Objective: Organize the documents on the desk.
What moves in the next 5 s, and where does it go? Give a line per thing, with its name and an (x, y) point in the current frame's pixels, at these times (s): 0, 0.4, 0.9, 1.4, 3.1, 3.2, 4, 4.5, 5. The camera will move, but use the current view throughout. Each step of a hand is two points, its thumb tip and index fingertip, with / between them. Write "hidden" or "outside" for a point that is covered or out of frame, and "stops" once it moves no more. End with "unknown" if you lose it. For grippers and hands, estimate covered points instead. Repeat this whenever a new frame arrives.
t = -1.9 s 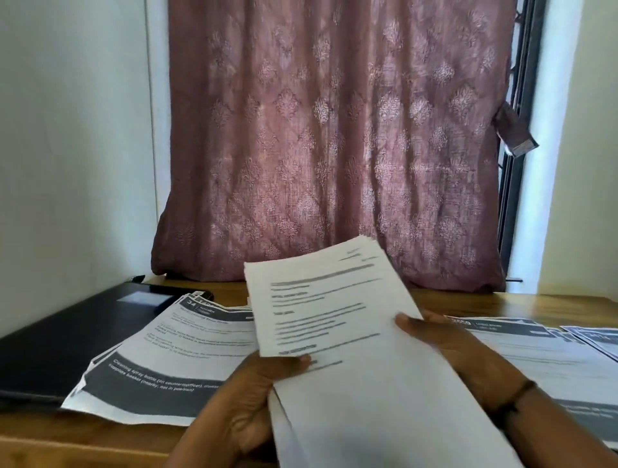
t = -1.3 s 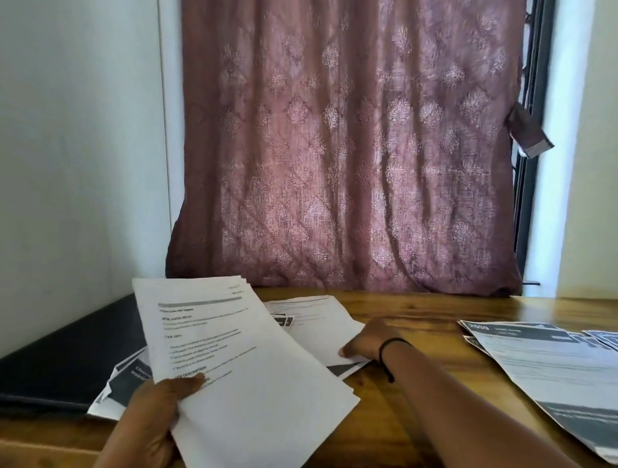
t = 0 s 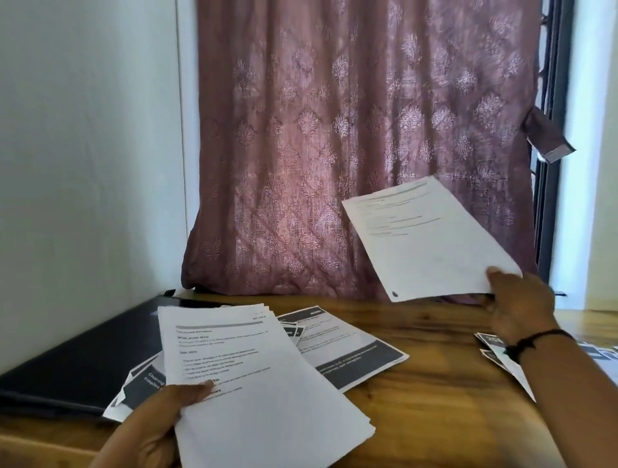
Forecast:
stack of white printed sheets: (256, 388) (254, 420) (267, 397) (269, 400) (410, 393) (414, 392) (409, 298) (399, 319) (395, 368)
single white text sheet: (425, 241) (288, 375) hidden hidden hidden hidden hidden hidden hidden
sheet with dark header and footer: (343, 347) (343, 347) (326, 345) (376, 328) outside outside stops
left hand: (220, 394)/(225, 371) (190, 354)/(215, 362) (211, 414)/(211, 395) (224, 400)/(210, 396) (373, 376)/(372, 354) (375, 372)/(380, 355) (363, 239)/(361, 233) (364, 295)/(367, 289) (349, 309)/(355, 313)
right hand: (488, 270)/(488, 273) (351, 371)/(338, 360) (353, 344)/(378, 338) (434, 341)/(436, 348) outside (587, 341)/(610, 360) (444, 271)/(449, 256) (421, 286)/(410, 285) (420, 326)/(410, 314)

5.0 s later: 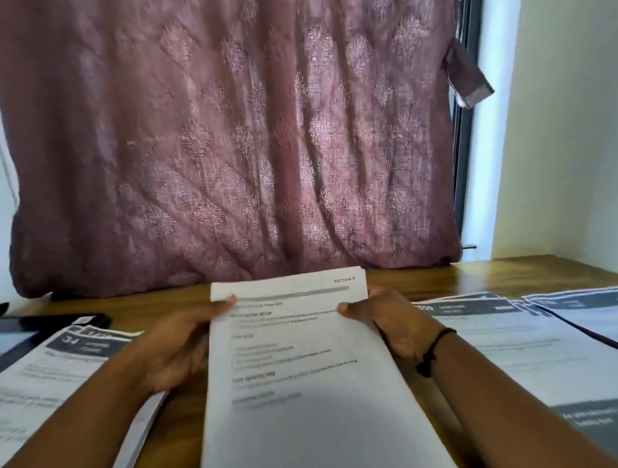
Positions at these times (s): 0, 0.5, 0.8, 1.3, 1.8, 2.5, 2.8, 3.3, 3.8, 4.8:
stack of white printed sheets: (309, 376) (293, 405) (288, 413) (301, 387) (296, 376) (271, 365) (270, 363) (268, 355) (290, 342) (296, 364)
left hand: (243, 310)/(255, 312) (277, 336)/(275, 322) (264, 337)/(267, 334) (229, 288)/(213, 290) (236, 321)/(238, 301) (217, 309)/(194, 269) (210, 304)/(201, 290) (210, 302)/(191, 301) (218, 310)/(209, 297) (200, 299)/(199, 297)
right hand: (339, 314)/(329, 299) (293, 343)/(284, 324) (301, 330)/(301, 312) (325, 315)/(326, 304) (328, 299)/(336, 300) (310, 323)/(319, 314) (312, 322)/(319, 314) (325, 301)/(327, 299) (337, 276)/(337, 281) (349, 297)/(349, 291)

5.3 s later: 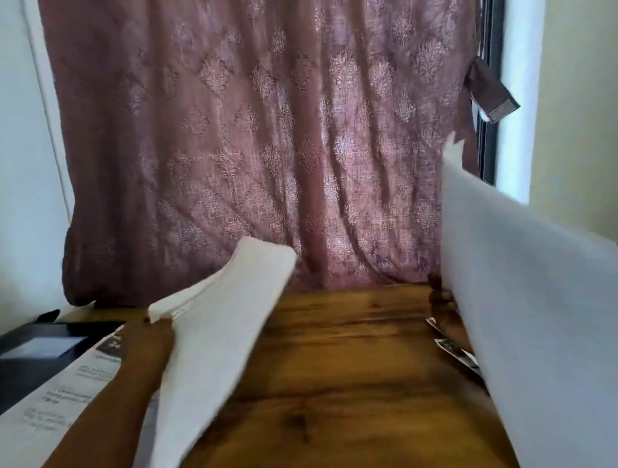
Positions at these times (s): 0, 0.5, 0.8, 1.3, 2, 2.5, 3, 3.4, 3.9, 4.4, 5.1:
stack of white printed sheets: (220, 338) (327, 374) (317, 385) (311, 384) (302, 374) (303, 367) (307, 367) (298, 366) (299, 368) (294, 366) (290, 365)
left hand: (164, 316)/(156, 317) (226, 317)/(233, 310) (231, 291)/(266, 305) (255, 318)/(258, 316) (248, 314)/(253, 315) (251, 312)/(257, 310) (256, 338)/(259, 312) (244, 343)/(255, 316) (247, 340)/(256, 314) (245, 338)/(257, 313) (246, 345)/(256, 312)
right hand: (429, 269)/(397, 272) (366, 308)/(363, 301) (348, 317)/(343, 313) (358, 302)/(363, 304) (331, 326)/(335, 345) (358, 309)/(360, 306) (356, 302)/(345, 296) (356, 310)/(348, 310) (344, 307)/(351, 297) (325, 321)/(329, 277) (321, 320)/(319, 280)

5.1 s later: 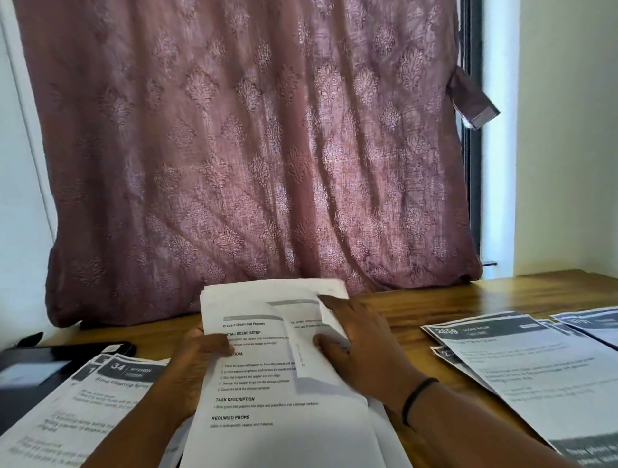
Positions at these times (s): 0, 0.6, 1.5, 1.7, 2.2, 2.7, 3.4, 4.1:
stack of white printed sheets: (285, 381) (284, 381) (306, 379) (290, 387) (294, 387) (306, 386) (323, 375) (309, 374)
left hand: (238, 363)/(248, 327) (230, 357)/(240, 328) (266, 349)/(263, 334) (263, 347)/(259, 329) (239, 347)/(258, 345) (229, 339)/(236, 347) (237, 350)/(242, 348) (233, 355)/(248, 341)
right hand: (315, 333)/(311, 291) (310, 326)/(323, 285) (384, 292)/(383, 292) (449, 270)/(451, 282) (511, 249)/(518, 256) (441, 244)/(445, 232) (384, 283)/(389, 276) (363, 310)/(374, 306)

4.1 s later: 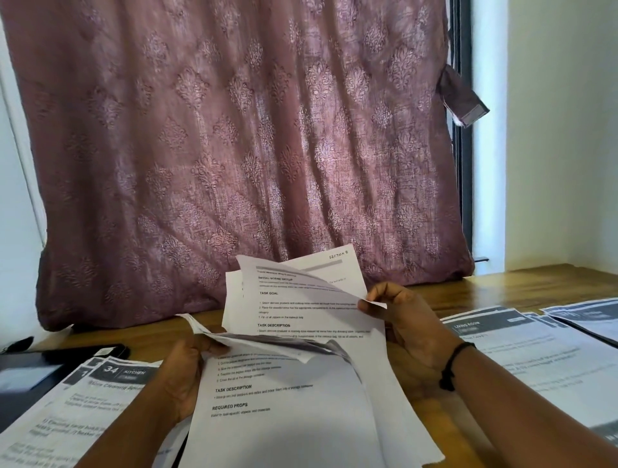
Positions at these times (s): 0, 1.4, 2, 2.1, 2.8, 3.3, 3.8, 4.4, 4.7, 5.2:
stack of white printed sheets: (304, 371) (295, 388) (296, 391) (295, 391) (291, 389) (291, 387) (289, 382) (290, 392) (289, 386) (289, 385)
left hand: (228, 354)/(242, 341) (243, 347)/(252, 334) (255, 349)/(258, 328) (251, 347)/(251, 320) (239, 341)/(232, 330) (235, 340)/(233, 338) (229, 342)/(226, 326) (228, 321)/(223, 294) (235, 345)/(223, 301) (234, 345)/(222, 300)
right hand: (357, 308)/(367, 303) (342, 310)/(352, 305) (342, 297)/(347, 289) (341, 296)/(346, 297) (324, 322)/(353, 295) (340, 299)/(347, 307) (321, 310)/(325, 308) (301, 310)/(300, 322) (316, 323)/(348, 295) (325, 311)/(343, 295)

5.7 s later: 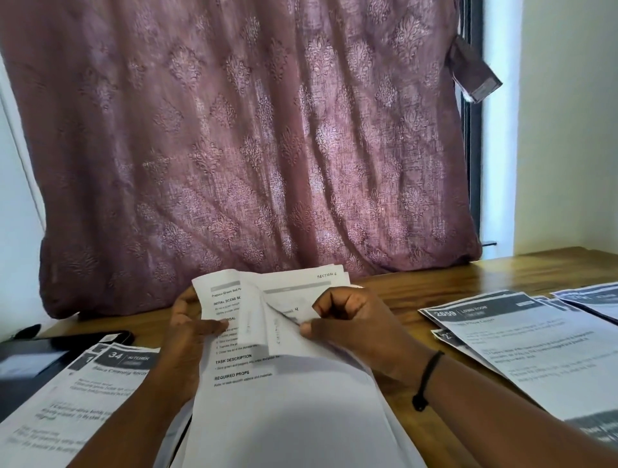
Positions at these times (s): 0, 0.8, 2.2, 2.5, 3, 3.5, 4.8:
stack of white printed sheets: (290, 371) (293, 367) (314, 365) (311, 365) (311, 357) (303, 359) (304, 353)
left hand: (233, 327)/(216, 284) (247, 322)/(252, 305) (260, 351)/(262, 324) (253, 337)/(259, 322) (252, 347)/(247, 337) (247, 342)/(243, 332) (241, 328)/(240, 331)
right hand: (297, 328)/(311, 324) (325, 326)/(324, 312) (356, 300)/(353, 293) (359, 287)/(378, 263) (366, 272)/(375, 262) (350, 296)/(343, 285) (345, 276)/(361, 280)

